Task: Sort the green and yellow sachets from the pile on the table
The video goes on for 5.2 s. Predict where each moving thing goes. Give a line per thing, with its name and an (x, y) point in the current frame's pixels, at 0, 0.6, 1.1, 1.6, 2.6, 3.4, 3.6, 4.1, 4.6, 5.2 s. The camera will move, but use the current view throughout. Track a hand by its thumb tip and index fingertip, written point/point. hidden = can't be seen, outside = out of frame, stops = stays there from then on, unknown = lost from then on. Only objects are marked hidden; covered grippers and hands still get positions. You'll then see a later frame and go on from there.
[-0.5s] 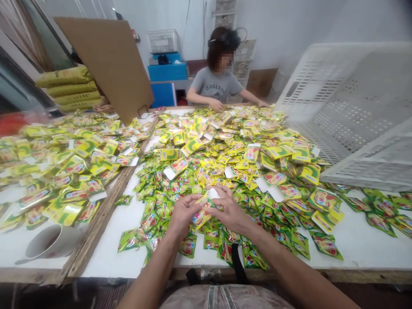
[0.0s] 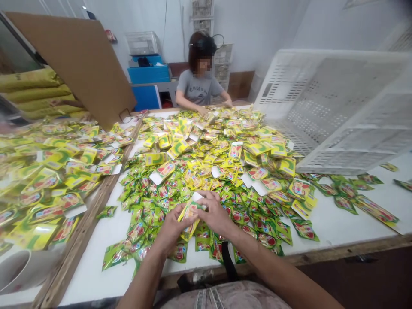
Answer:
green sachet: hidden hidden hidden hidden (194, 216) (182, 201) (180, 200) hidden hidden hidden
small yellow sachet: hidden hidden hidden hidden hidden hidden hidden (194, 184) (185, 200) (191, 194)
left hand: (197, 220)/(196, 209) (152, 187)/(145, 185) (190, 205)/(184, 207) (190, 204)/(188, 206) (192, 214)/(184, 226) (188, 203)/(179, 213) (180, 199)/(178, 200) (176, 198)/(174, 199) (182, 206)/(180, 198) (187, 200)/(182, 195)
right hand: (192, 211)/(190, 213) (221, 198)/(218, 188) (213, 196)/(213, 192) (190, 218)/(192, 215) (197, 208)/(200, 219) (187, 196)/(191, 204) (187, 190)/(191, 201) (194, 185)/(195, 184) (183, 201)/(188, 201) (189, 190)/(195, 192)

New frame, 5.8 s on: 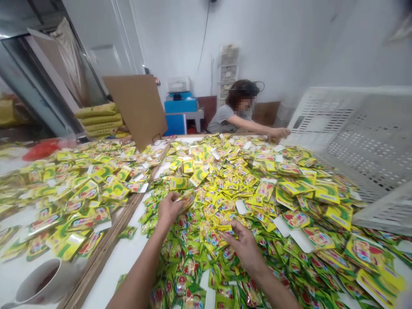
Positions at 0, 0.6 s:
yellow carton with white flap: (185, 203) (212, 222)
left hand: (185, 201)/(181, 197) (210, 233)/(207, 225)

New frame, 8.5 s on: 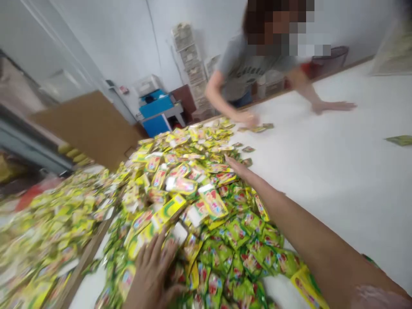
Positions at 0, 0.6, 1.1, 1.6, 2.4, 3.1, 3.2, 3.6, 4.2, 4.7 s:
heap of sachets and cartons: (193, 210) (161, 234) (153, 230) stops
yellow carton with white flap: hidden (305, 290) (305, 290) (268, 277) outside outside outside outside outside outside
yellow carton with white flap: hidden outside outside (255, 211) stops
green sachet: hidden hidden hidden hidden hidden hidden hidden hidden (159, 278) outside
left hand: (175, 274)/(176, 241) (136, 297)/(127, 269) outside/(124, 275) (116, 293)/(120, 272) outside/(148, 305) outside/(151, 308) outside outside outside outside

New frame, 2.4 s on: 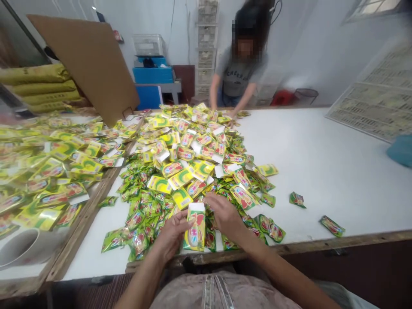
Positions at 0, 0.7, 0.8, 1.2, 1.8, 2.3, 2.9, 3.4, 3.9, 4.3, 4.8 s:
yellow carton with white flap: (195, 228) (192, 228) (192, 229) (191, 230) (186, 229) (189, 234) (188, 229) (186, 230) hidden hidden hidden
yellow carton with white flap: (243, 197) (243, 197) (243, 197) (243, 197) (243, 197) (243, 197) (243, 197) (243, 197) (247, 197) (196, 209) (195, 219)
green sachet: hidden hidden hidden hidden (204, 197) (197, 213) hidden hidden hidden hidden hidden
left hand: (194, 220)/(195, 212) (195, 223)/(193, 216) (194, 224)/(193, 217) (195, 224)/(193, 220) (189, 219)/(185, 217) (194, 222)/(192, 217) (193, 218)/(195, 218) (192, 229)/(191, 217) (168, 191)/(167, 190) (193, 211)/(187, 204) (189, 225)/(187, 204)
right hand: (216, 203)/(206, 196) (201, 211)/(205, 212) (203, 212)/(206, 213) (196, 218)/(198, 215) (202, 201)/(207, 196) (197, 217)/(197, 215) (193, 223)/(199, 219) (191, 218)/(188, 213) (247, 201)/(253, 190) (213, 213)/(207, 200) (225, 200)/(223, 196)

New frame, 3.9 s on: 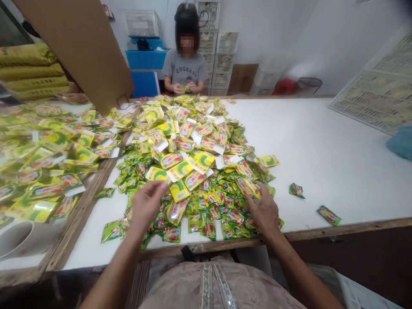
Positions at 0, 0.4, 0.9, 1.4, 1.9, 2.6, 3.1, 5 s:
yellow carton with white flap: (248, 189) (197, 202) (195, 211) (192, 209) (189, 207) (186, 224) (181, 224) (195, 216)
small yellow sachet: hidden hidden (222, 194) (221, 193) (221, 195) (197, 205) hidden hidden
left hand: (168, 184)/(166, 182) (194, 203)/(188, 197) (189, 218)/(188, 197) (196, 212)/(199, 206) (186, 198)/(183, 197) (191, 218)/(189, 206) (185, 215)/(180, 206) unknown
right hand: (248, 193)/(255, 182) (214, 205)/(208, 192) (226, 192)/(224, 188) (221, 198)/(218, 189) (220, 196)/(222, 194) (200, 204)/(200, 197) (205, 205)/(216, 208) (199, 208)/(196, 212)

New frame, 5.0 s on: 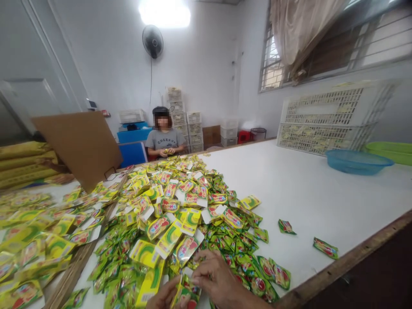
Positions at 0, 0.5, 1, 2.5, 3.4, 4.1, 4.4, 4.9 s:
yellow carton with white flap: hidden hidden hidden (187, 279) (189, 285) (182, 296) (186, 291) (188, 293)
right hand: (189, 280)/(188, 288) (189, 292)/(187, 283) (206, 238)/(205, 236) (200, 232)/(198, 229) (222, 234)/(219, 234) (205, 220)/(212, 228) (215, 237)/(225, 242) (205, 241)/(208, 240)

